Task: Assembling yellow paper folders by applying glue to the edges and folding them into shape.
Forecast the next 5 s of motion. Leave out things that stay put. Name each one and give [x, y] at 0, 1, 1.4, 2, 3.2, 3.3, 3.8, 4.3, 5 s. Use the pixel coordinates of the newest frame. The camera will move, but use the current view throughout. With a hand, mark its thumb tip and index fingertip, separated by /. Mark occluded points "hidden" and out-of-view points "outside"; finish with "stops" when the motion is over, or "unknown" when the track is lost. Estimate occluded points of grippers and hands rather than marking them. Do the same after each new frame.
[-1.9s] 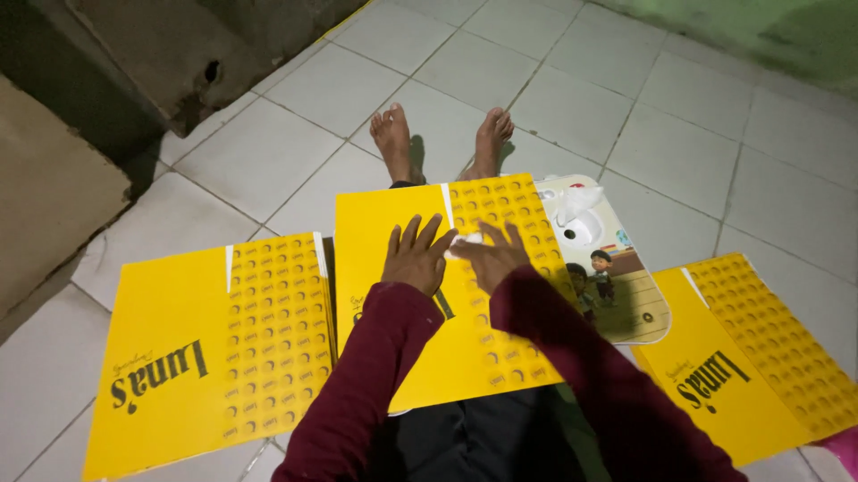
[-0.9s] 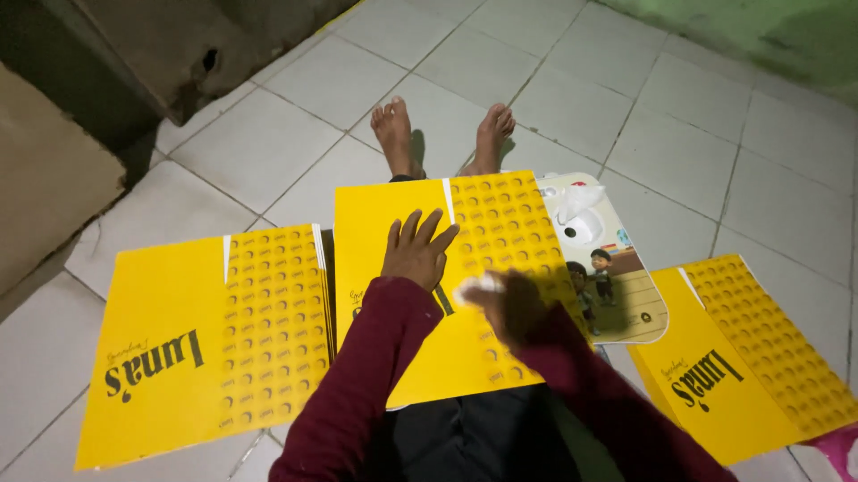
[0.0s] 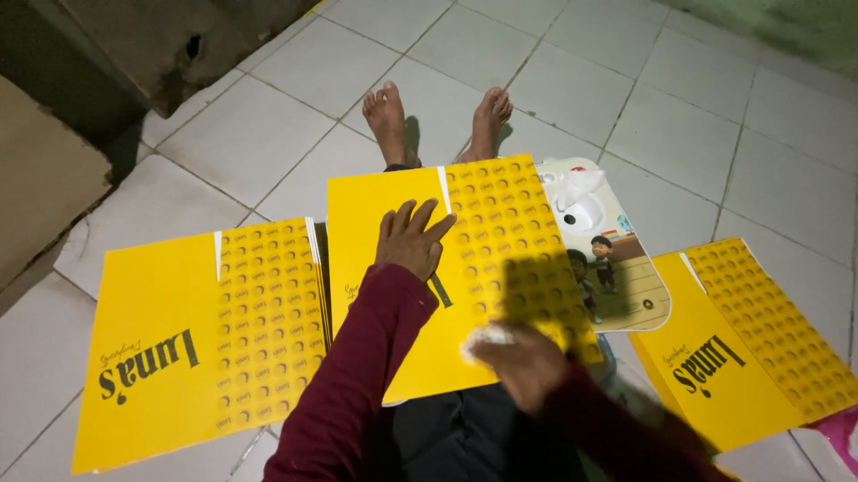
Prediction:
crumpled white tissue: [483, 343] [483, 343] [467, 227] [464, 256] [472, 270] [486, 333] [461, 229] [500, 368] [490, 286]
right hand: [491, 355]/[476, 341] [491, 360]/[475, 347] [471, 247]/[453, 237] [464, 265]/[450, 262] [472, 293]/[463, 279] [487, 350]/[484, 328] [476, 253]/[453, 237] [489, 395]/[487, 382] [489, 309]/[478, 290]

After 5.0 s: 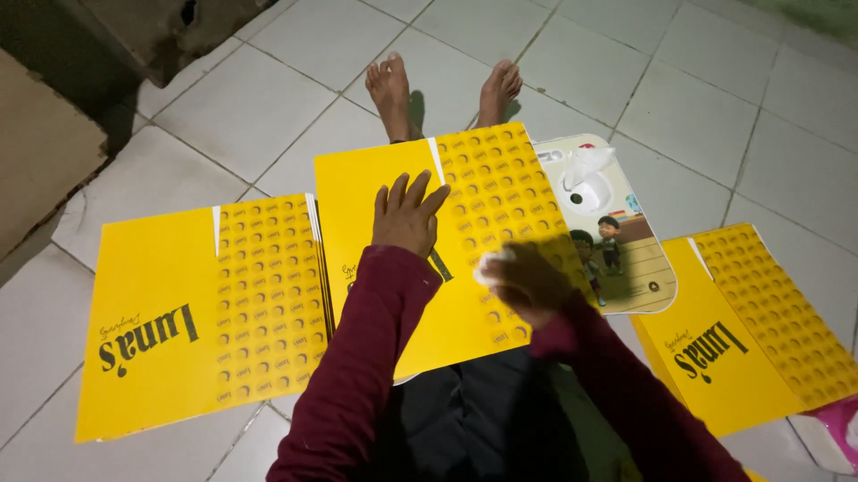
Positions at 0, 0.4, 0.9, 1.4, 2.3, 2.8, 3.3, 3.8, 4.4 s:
crumpled white tissue: [491, 268] [506, 322] [504, 330] [499, 333] [477, 288] [481, 302] [456, 195] [519, 198] [599, 203]
left hand: [432, 213]/[447, 193] [432, 215]/[446, 194] [431, 214]/[444, 196] [453, 222]/[438, 191] [439, 211]/[443, 193] [429, 216]/[440, 193] [429, 213]/[439, 193] [423, 210]/[430, 189] [476, 366]/[479, 314]
right hand: [489, 291]/[478, 272] [505, 361]/[497, 343] [499, 354]/[492, 348] [502, 357]/[496, 341] [478, 309]/[466, 295] [486, 327]/[474, 306] [453, 212]/[444, 201] [544, 319]/[538, 304] [596, 203]/[602, 199]

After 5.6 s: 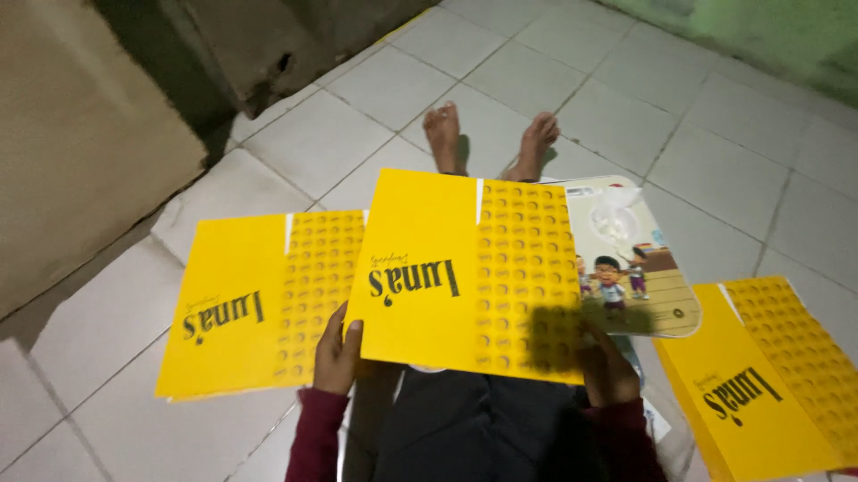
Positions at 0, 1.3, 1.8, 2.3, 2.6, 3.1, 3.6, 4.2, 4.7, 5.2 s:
yellow Luna's paper folder: [469, 274] [249, 307] [260, 303] stops
yellow Luna's paper folder: [764, 379] [764, 379] [764, 379] [764, 379] [804, 399] [790, 345] [453, 271] [438, 272] [450, 288] [459, 279]
left hand: [351, 323]/[345, 304] [150, 358]/[128, 345] [610, 436]/[637, 425] [721, 474]/[728, 451] [747, 465]/[743, 452] [693, 361]/[692, 336] [372, 337]/[335, 299] [450, 382]/[464, 367] [441, 359]/[440, 334] [454, 354]/[444, 333]
right hand: [587, 351]/[591, 326] [349, 402]/[348, 366] [681, 436]/[693, 419] outside/[784, 466] [733, 476]/[765, 467] outside [570, 357]/[569, 337] [554, 340]/[539, 315] [552, 427]/[558, 409] [658, 475]/[666, 477]

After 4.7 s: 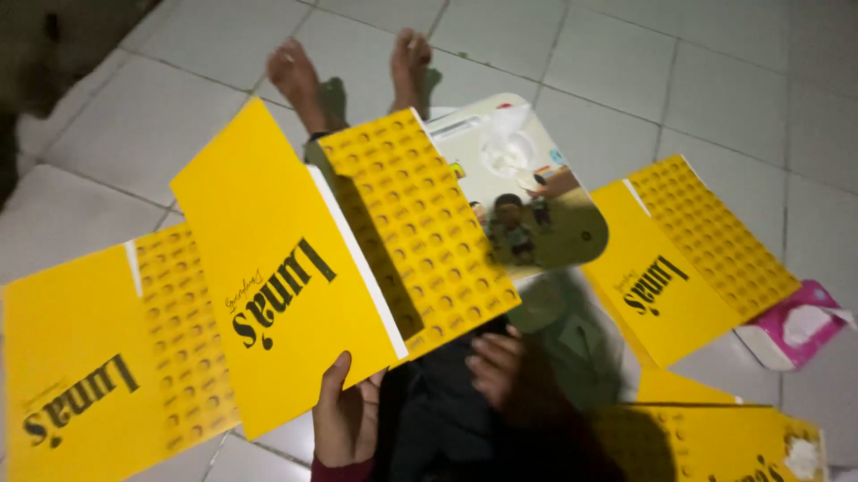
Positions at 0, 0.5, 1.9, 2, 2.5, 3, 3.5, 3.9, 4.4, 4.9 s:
yellow Luna's paper folder: [342, 268] [350, 256] [350, 256] [352, 257] [371, 259] [371, 247] stops
small glue applicator stick: [576, 335] [576, 335] hidden hidden hidden [451, 326] [415, 308] [431, 349] [410, 287] [415, 301]
left hand: [343, 360]/[339, 329] [355, 352]/[343, 327] [353, 352]/[342, 328] [352, 352]/[343, 328] [359, 353]/[354, 329] [377, 353]/[379, 337] stops
right hand: [483, 375]/[485, 357] [592, 363]/[599, 361] [522, 283]/[519, 275] [524, 282]/[526, 276] [558, 311]/[554, 302] [490, 326]/[491, 313] [441, 319]/[436, 306] [450, 359]/[448, 347] [428, 295]/[425, 284] [434, 312]/[428, 300]

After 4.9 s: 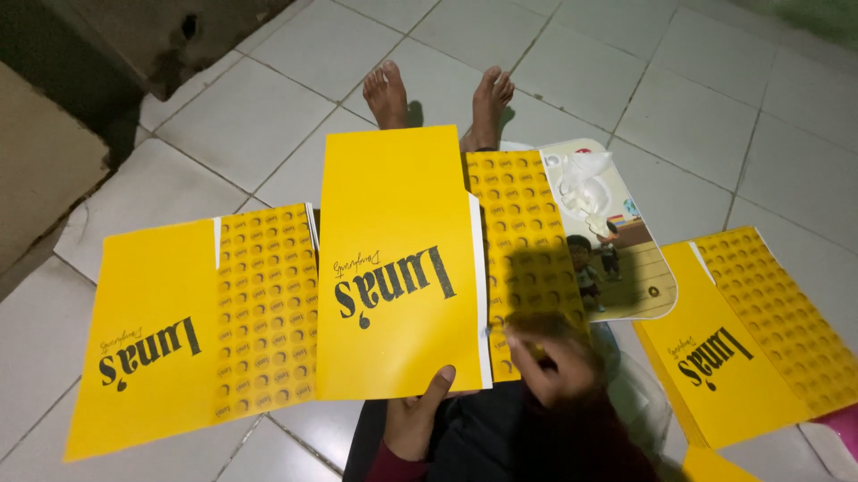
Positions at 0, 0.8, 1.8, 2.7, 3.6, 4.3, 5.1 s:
small glue applicator stick: [501, 328] [496, 300] [494, 245] [567, 294] hidden hidden [474, 237]
right hand: [515, 342]/[514, 330] [510, 306]/[512, 299] [504, 259]/[505, 249] [598, 315]/[585, 301] [584, 344]/[586, 341] [664, 330]/[663, 320] [480, 233]/[484, 232]

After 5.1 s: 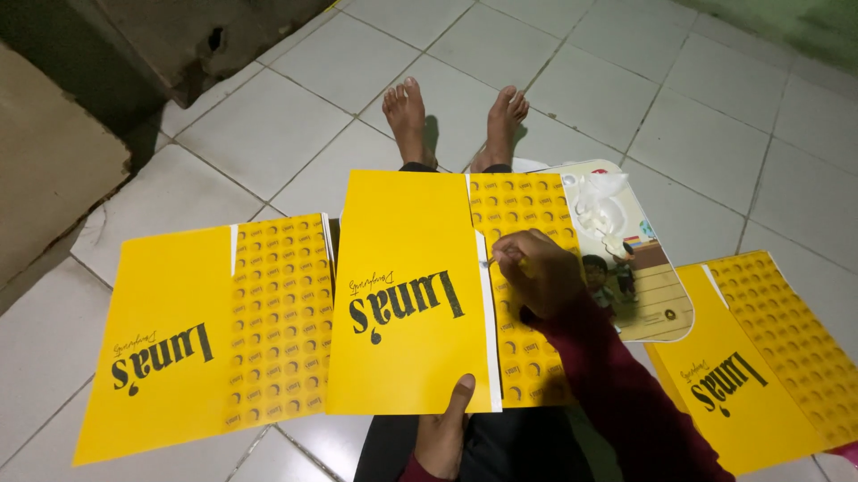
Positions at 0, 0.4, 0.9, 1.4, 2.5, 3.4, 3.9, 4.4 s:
small glue applicator stick: [493, 260] [486, 235] [490, 244] [493, 262] [493, 250] [542, 406] [518, 424] [511, 421]
left hand: [465, 385]/[458, 369] [465, 386]/[456, 367] [467, 388]/[459, 369] [466, 386]/[458, 368] [464, 387]/[459, 371] [461, 405]/[461, 376] [458, 395]/[461, 400] [458, 398]/[465, 391]
right hand: [500, 256]/[503, 255] [493, 232]/[492, 230] [494, 235]/[496, 236] [497, 247]/[500, 250] [500, 245]/[501, 243] [573, 427]/[581, 418] [534, 441]/[543, 432] [534, 453]/[531, 441]

